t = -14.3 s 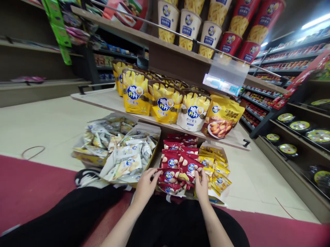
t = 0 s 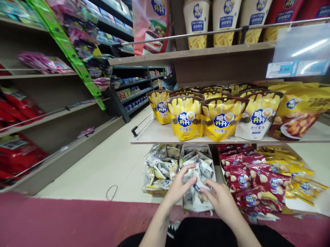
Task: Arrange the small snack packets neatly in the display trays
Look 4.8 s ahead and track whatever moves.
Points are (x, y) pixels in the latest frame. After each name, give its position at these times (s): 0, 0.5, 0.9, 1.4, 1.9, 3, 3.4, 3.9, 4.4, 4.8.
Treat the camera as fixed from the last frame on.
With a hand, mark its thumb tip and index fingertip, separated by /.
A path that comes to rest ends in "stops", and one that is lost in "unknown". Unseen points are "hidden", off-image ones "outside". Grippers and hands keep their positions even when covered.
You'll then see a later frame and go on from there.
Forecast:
small white and yellow snack packet: (197, 184) (203, 180) (187, 165) (172, 162) (198, 182) hidden hidden hidden hidden hidden
small white and yellow snack packet: hidden hidden hidden hidden hidden (195, 170) (200, 174) (195, 173) (195, 175) (201, 183)
left hand: (196, 178)/(197, 168) (198, 174)/(200, 174) (184, 167)/(183, 164) (171, 163)/(169, 161) (188, 181)/(192, 179) (195, 173)/(201, 171) (196, 174)/(196, 172) (183, 170)/(188, 170) (182, 170)/(187, 171) (189, 173)/(193, 187)
right hand: (202, 189)/(201, 191) (211, 176)/(208, 173) (210, 175)/(209, 172) (198, 202)/(198, 182) (211, 173)/(210, 169) (213, 169)/(212, 165) (211, 169)/(214, 167) (240, 159)/(216, 158) (243, 160)/(215, 159) (208, 168)/(206, 165)

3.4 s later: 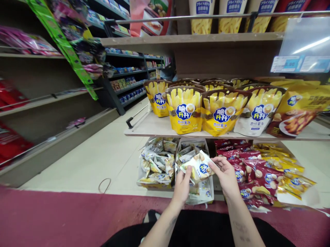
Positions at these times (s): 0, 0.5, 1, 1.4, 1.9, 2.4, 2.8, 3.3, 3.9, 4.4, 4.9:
small white and yellow snack packet: (198, 167) (192, 167) (193, 169) (199, 177) (196, 171) (197, 164) (185, 161) (157, 154) (152, 155) stops
left hand: (194, 168)/(193, 166) (180, 164)/(185, 164) (180, 163)/(184, 165) (186, 167)/(190, 180) (180, 164)/(187, 170) (185, 162)/(188, 163) (178, 165)/(178, 163) (154, 158)/(152, 154) (154, 155)/(150, 152) (164, 155)/(166, 155) (183, 173)/(184, 163)
right hand: (209, 163)/(212, 161) (238, 154)/(215, 152) (242, 155)/(213, 153) (207, 162)/(204, 159) (208, 161)/(205, 161) (210, 161)/(207, 161) (210, 161)/(210, 159) (197, 151)/(195, 143) (187, 145)/(186, 142) (196, 153)/(191, 152) (203, 149)/(192, 151)

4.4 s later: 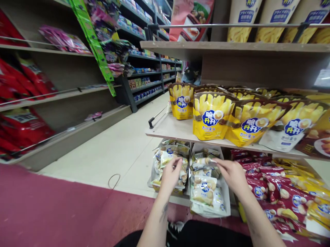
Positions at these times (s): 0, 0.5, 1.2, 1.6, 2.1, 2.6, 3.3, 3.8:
small white and yellow snack packet: (205, 163) (207, 171) (202, 168) (177, 153) (176, 151) (180, 154) (208, 164) (218, 158)
left hand: (183, 160)/(184, 159) (206, 183)/(204, 171) (199, 173)/(197, 167) (177, 158)/(174, 155) (177, 157)/(174, 156) (181, 159)/(178, 158) (205, 177)/(204, 168) (194, 171)/(196, 166)
right hand: (217, 162)/(211, 159) (227, 159)/(214, 160) (213, 161)/(208, 162) (201, 155)/(198, 154) (208, 172)/(203, 173) (222, 184)/(217, 183) (216, 165)/(215, 162) (231, 161)/(229, 161)

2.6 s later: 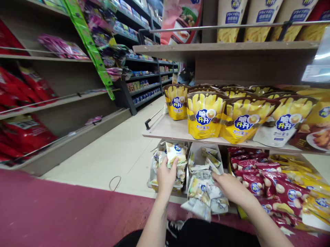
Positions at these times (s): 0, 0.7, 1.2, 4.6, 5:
small white and yellow snack packet: (176, 153) (204, 162) (214, 156) (196, 155) (197, 155)
left hand: (177, 158)/(174, 157) (201, 175)/(200, 166) (191, 170)/(194, 165) (191, 184)/(194, 187) (191, 184)/(194, 187)
right hand: (218, 181)/(213, 180) (212, 162)/(211, 160) (226, 158)/(224, 158) (197, 155)/(199, 153) (198, 160)/(200, 157)

